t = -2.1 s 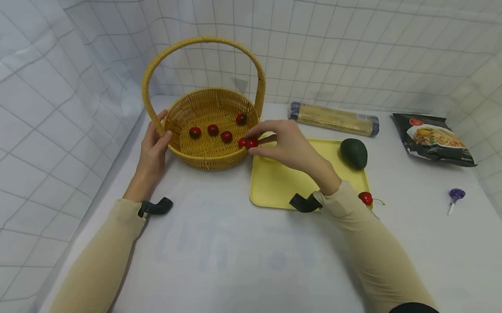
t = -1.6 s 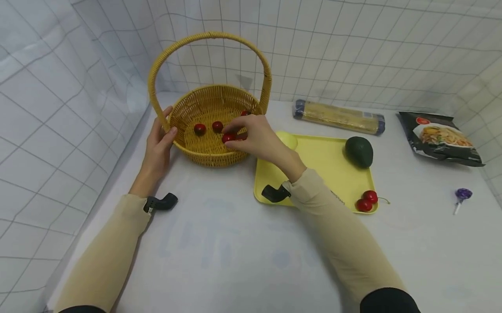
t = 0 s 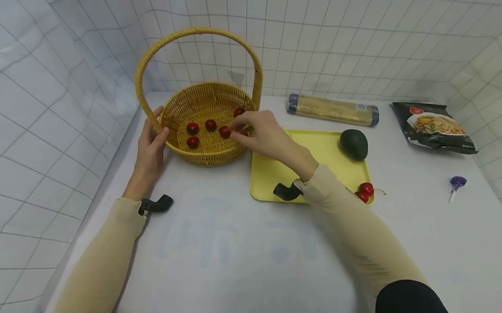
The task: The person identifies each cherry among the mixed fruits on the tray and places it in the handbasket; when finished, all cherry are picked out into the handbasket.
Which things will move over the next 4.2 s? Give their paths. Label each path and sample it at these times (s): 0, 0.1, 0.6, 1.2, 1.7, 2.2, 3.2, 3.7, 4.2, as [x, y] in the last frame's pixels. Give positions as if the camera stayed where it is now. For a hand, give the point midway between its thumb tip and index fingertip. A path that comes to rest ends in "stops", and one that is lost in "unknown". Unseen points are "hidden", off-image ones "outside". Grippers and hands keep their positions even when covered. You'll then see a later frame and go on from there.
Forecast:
red cherry with a green stem: [366, 190] [366, 190] [366, 190] [366, 190] [366, 190] [366, 190] [364, 186] [359, 176] [322, 158]
right hand: [223, 134] [229, 135] [271, 141] [315, 152] [339, 162] [351, 179] [354, 189] [348, 180] [313, 161]

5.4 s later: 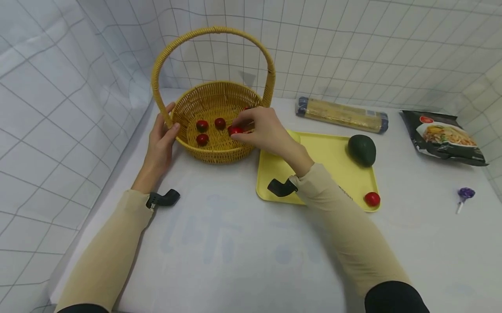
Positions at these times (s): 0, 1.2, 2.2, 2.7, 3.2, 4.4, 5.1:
red cherry with a green stem: [235, 131] [221, 139] stops
red cherry: [373, 199] [373, 199] [373, 199] [373, 199] [373, 199] [372, 201] [355, 195]
right hand: [223, 132] [238, 123] [298, 152] [320, 164] [338, 175] [359, 197] [345, 195]

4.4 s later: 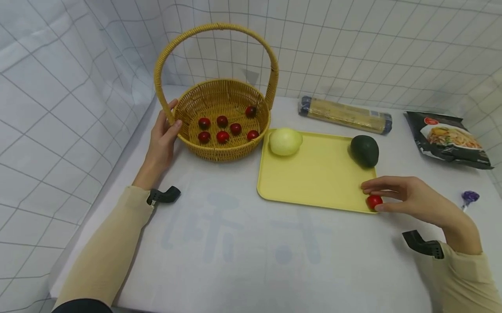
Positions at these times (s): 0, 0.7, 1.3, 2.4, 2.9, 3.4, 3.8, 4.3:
red cherry: [374, 202] [357, 196] [351, 192] [257, 117] [235, 104] [235, 114] stops
right hand: [360, 198] [347, 196] [338, 194] [243, 117] [224, 104] [235, 107] [268, 123] [306, 144]

